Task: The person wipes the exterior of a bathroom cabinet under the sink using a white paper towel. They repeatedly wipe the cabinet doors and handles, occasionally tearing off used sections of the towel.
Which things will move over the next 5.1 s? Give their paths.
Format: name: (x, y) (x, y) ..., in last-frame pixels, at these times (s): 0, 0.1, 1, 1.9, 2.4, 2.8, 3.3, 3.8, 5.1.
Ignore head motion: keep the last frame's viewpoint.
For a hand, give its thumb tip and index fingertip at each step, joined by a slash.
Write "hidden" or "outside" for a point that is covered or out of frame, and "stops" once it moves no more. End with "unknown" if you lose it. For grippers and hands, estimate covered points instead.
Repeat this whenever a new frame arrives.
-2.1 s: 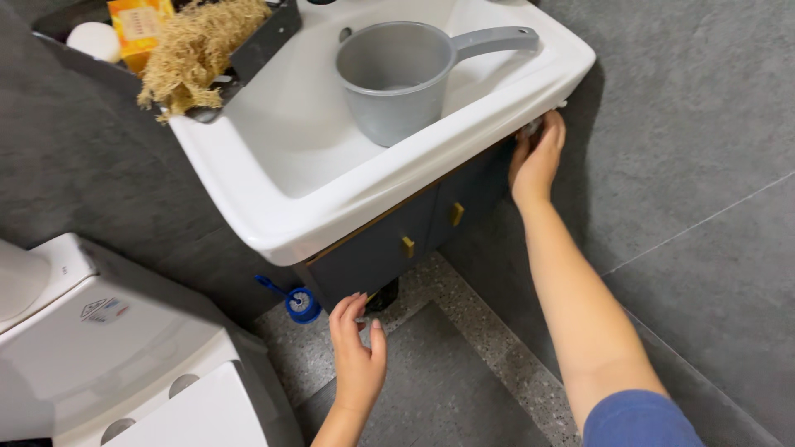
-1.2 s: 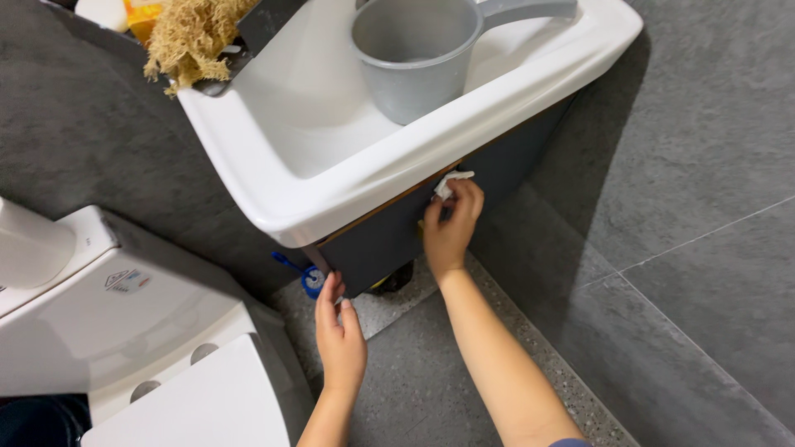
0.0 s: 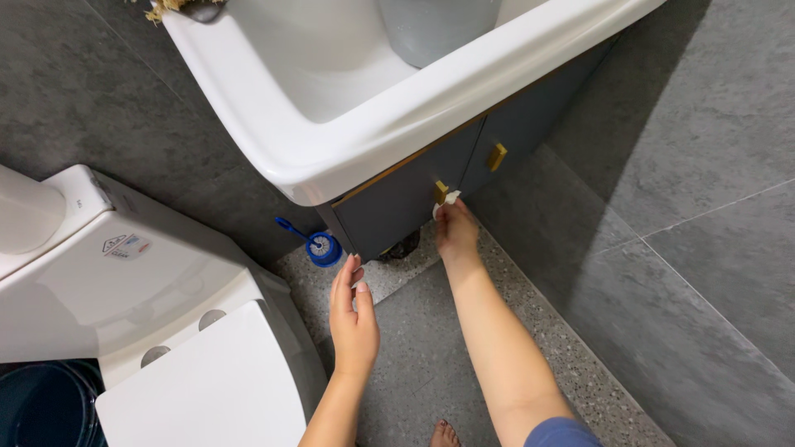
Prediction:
white paper towel: (447, 202) (447, 202) (494, 116) (516, 126) (511, 138) (463, 175) (506, 142) (509, 156) (444, 200)
left hand: (362, 285)/(353, 257) (367, 282)/(359, 254) (440, 216)/(439, 189) (435, 217)/(446, 189) (442, 210)/(446, 186) (445, 214)/(452, 185) (437, 216)/(446, 193) (437, 221)/(446, 194) (402, 250)/(393, 212)
right hand: (448, 205)/(452, 195) (448, 204)/(451, 195) (499, 127)/(509, 118) (513, 136)/(521, 130) (504, 149)/(513, 144) (464, 179)/(469, 174) (504, 141)/(514, 138) (511, 148)/(521, 145) (448, 193)/(448, 186)

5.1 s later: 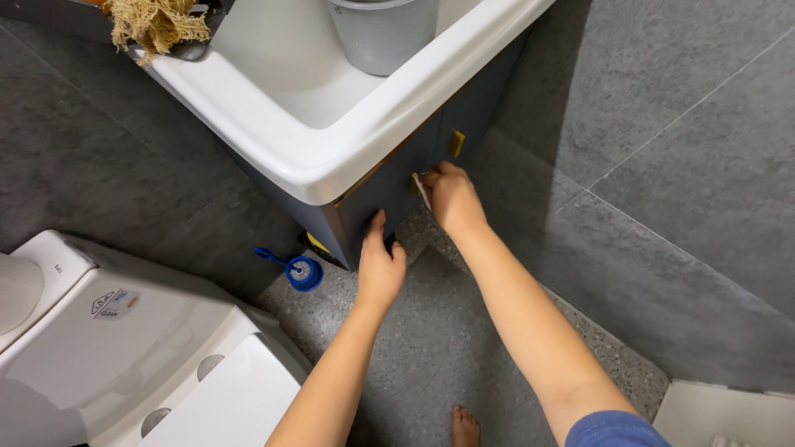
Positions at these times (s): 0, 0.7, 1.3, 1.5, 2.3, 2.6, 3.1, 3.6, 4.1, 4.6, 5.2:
white paper towel: (422, 190) (419, 176) (428, 196) (427, 213) (460, 154) (460, 170) (488, 115) (476, 106) (492, 114) (471, 161) (491, 136)
left hand: (394, 245)/(378, 211) (391, 255)/(378, 221) (396, 266)/(384, 232) (396, 266)/(385, 233) (461, 155)/(455, 128) (456, 166)/(453, 135) (467, 174)/(471, 140) (465, 174)/(469, 146) (464, 188)/(469, 144) stops
right hand: (425, 183)/(423, 176) (417, 186)/(422, 181) (436, 188)/(438, 186) (435, 198)/(438, 197) (461, 156)/(462, 154) (464, 161)/(464, 159) (496, 112)/(499, 110) (483, 100)/(489, 95) (496, 104)/(501, 104) (476, 153)/(476, 155) (492, 136)/(498, 130)

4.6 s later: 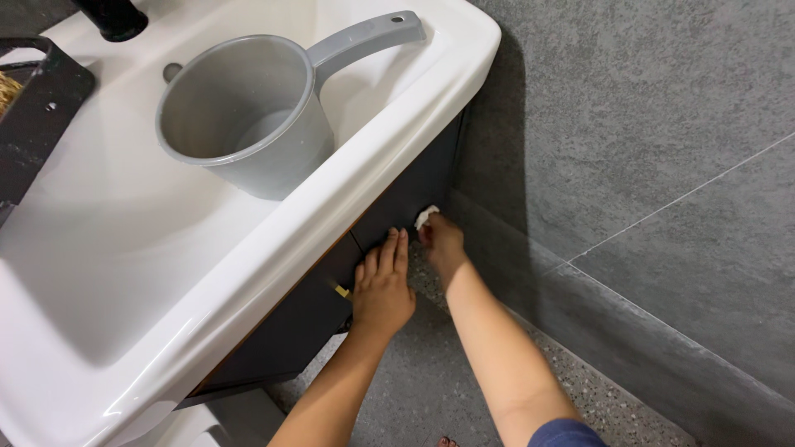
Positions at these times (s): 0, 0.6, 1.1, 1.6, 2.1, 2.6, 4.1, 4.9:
white paper towel: (426, 217) (443, 195) (454, 189) (441, 216) (418, 232) (393, 249) (362, 242) (354, 292)
left hand: (403, 285)/(399, 232) (404, 287)/(400, 234) (408, 290)/(402, 234) (405, 291)/(401, 236) (400, 284)/(393, 239) (359, 338)/(349, 294) (320, 387)/(305, 342) (271, 441)/(260, 404)
right hand: (431, 210)/(431, 210) (444, 196)/(450, 189) (455, 189)/(458, 185) (439, 213)/(444, 212) (406, 249)/(398, 245) (400, 239)/(403, 237) (356, 253)/(367, 237) (352, 285)/(356, 277)

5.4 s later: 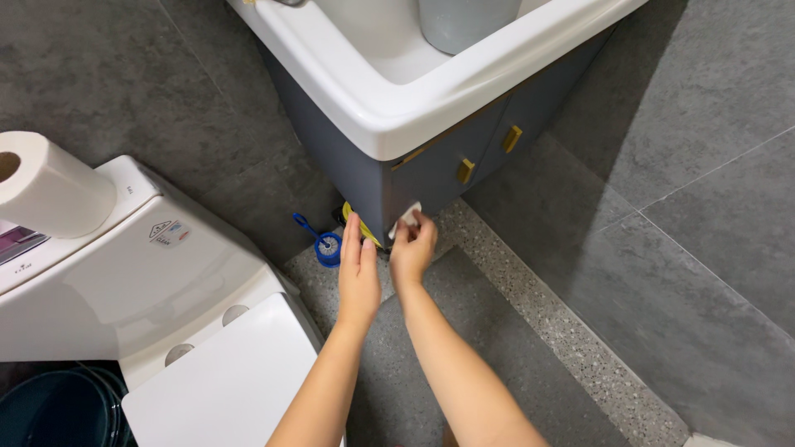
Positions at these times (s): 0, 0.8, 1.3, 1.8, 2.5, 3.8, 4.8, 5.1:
white paper towel: (406, 219) (402, 236) (458, 198) (511, 161) (411, 239) (319, 125) (252, 17) (261, 32)
left hand: (368, 242)/(355, 213) (373, 223)/(374, 202) (395, 249)/(399, 242) (432, 233)/(431, 225) (399, 266)/(393, 262) (313, 148)/(321, 135) (241, 20)/(260, 4) (303, 103)/(307, 74)
right hand: (400, 221)/(413, 212) (400, 235)/(410, 225) (465, 196)/(462, 182) (512, 160)/(511, 142) (417, 245)/(410, 222) (350, 224)/(348, 216) (315, 67)/(317, 29) (316, 67)/(320, 29)

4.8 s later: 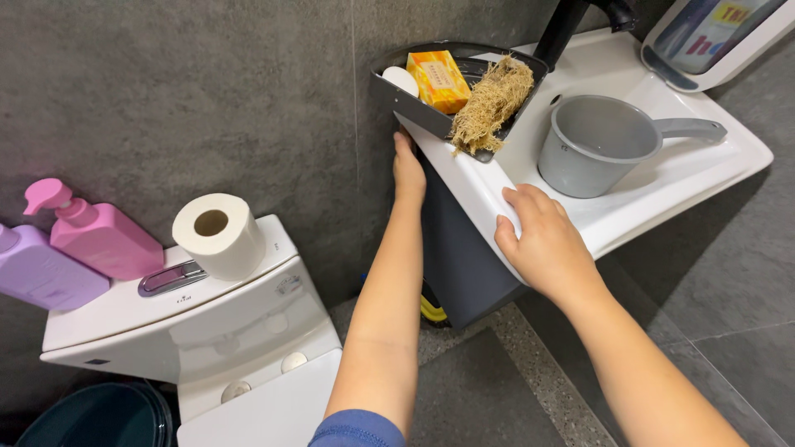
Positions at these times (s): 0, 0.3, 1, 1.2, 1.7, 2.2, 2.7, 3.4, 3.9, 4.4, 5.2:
white paper towel: (404, 132) (408, 145) (417, 171) (462, 267) (402, 211) (424, 273) (439, 295) (465, 246) (456, 184) (470, 205) (495, 242)
left hand: (398, 135)/(410, 121) (458, 228)/(457, 199) (418, 193)/(417, 173) (462, 288)/(456, 262) (404, 219)/(404, 208) (429, 279)/(426, 271) (445, 305)/(436, 289) (473, 265)/(460, 244) (457, 204)/(449, 185) (409, 123)/(409, 116) (512, 265)/(495, 244)
right hand: (502, 221)/(508, 192) (502, 220)/(508, 190) (496, 221)/(504, 193) (495, 219)/(503, 191) (494, 222)/(501, 194) (494, 218)/(500, 191) (489, 219)/(496, 191) (496, 218)/(503, 190) (497, 220)/(506, 191) (496, 222)/(506, 193) (515, 200)/(509, 176)

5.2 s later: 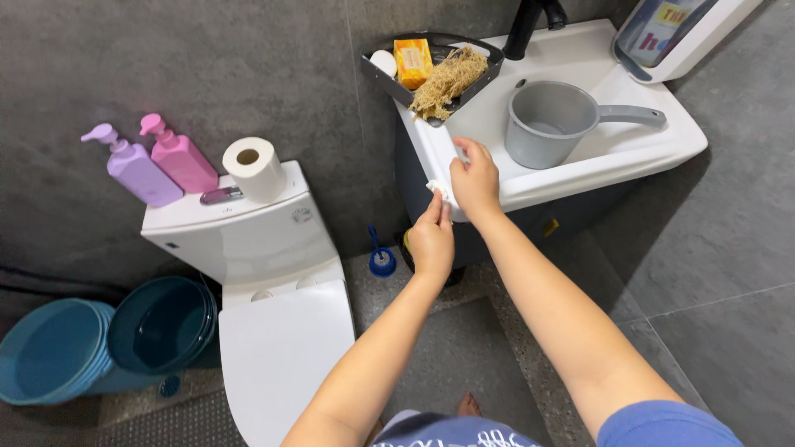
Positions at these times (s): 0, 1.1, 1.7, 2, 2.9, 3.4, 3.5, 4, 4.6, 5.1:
white paper towel: (436, 190) (481, 186) (644, 149) (668, 156) (488, 220) (429, 182) (424, 181) hidden hidden hidden
left hand: (446, 208)/(437, 191) (455, 193)/(451, 186) (504, 199)/(506, 184) (502, 194)/(504, 178) (394, 217)/(394, 203) (338, 224)/(340, 211) (328, 224)/(331, 211) (314, 241)/(315, 229) (312, 248)/(315, 239) (336, 245)/(339, 233)
right hand: (458, 160)/(457, 142) (490, 207)/(480, 188) (632, 164)/(638, 149) (658, 164)/(668, 154) (483, 217)/(486, 217) (427, 195)/(434, 188) (430, 198)/(427, 182) (404, 151)/(409, 138) (418, 228)/(421, 222) (407, 213)/(411, 199)

